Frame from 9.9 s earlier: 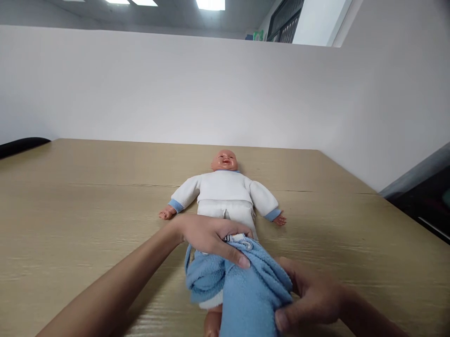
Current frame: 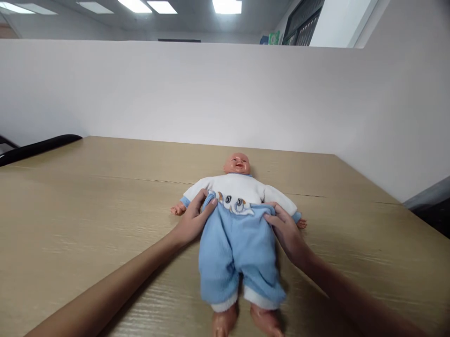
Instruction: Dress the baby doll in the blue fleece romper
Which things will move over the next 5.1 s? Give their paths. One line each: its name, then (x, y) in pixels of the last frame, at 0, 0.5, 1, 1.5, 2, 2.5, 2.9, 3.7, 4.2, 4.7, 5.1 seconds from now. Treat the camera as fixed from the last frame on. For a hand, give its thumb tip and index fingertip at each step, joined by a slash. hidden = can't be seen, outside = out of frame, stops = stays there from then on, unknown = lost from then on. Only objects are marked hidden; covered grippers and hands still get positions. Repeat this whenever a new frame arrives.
blue fleece romper: (239, 246) (236, 238) (234, 243) (235, 236) (238, 240) (239, 239) (239, 241) (237, 247) (233, 246) stops
left hand: (216, 199)/(215, 203) (214, 200)/(218, 197) (206, 209)/(210, 207) (207, 213)/(216, 207) (211, 209)/(219, 199) (214, 208)/(220, 206) (214, 205)/(218, 205) (211, 202)/(206, 205) (212, 200)/(213, 204) (209, 192)/(215, 195) (211, 195)/(209, 203)
right hand: (264, 214)/(262, 213) (264, 207)/(259, 205) (267, 221)/(264, 216) (269, 213)/(260, 204) (267, 207)/(259, 200) (267, 208)/(256, 212) (266, 211)/(259, 204) (272, 208)/(270, 210) (262, 211)/(263, 222) (266, 207)/(261, 199) (261, 206)/(261, 213)

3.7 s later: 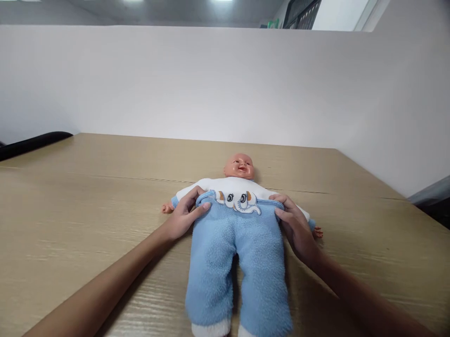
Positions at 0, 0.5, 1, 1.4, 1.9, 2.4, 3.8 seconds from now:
blue fleece romper: (238, 251) (234, 248) (232, 244) (231, 244) (232, 242) (234, 243) (236, 243)
left hand: (209, 203)/(204, 205) (210, 199)/(211, 203) (206, 191)/(214, 194) (209, 194)/(207, 202) (206, 195)/(211, 193) (208, 192)/(215, 195) (204, 190)/(206, 196)
right hand: (274, 208)/(272, 209) (264, 211)/(264, 222) (267, 206)/(262, 197) (263, 205)/(262, 212) (266, 206)/(260, 204) (265, 205)/(260, 200) (266, 192)/(265, 194)

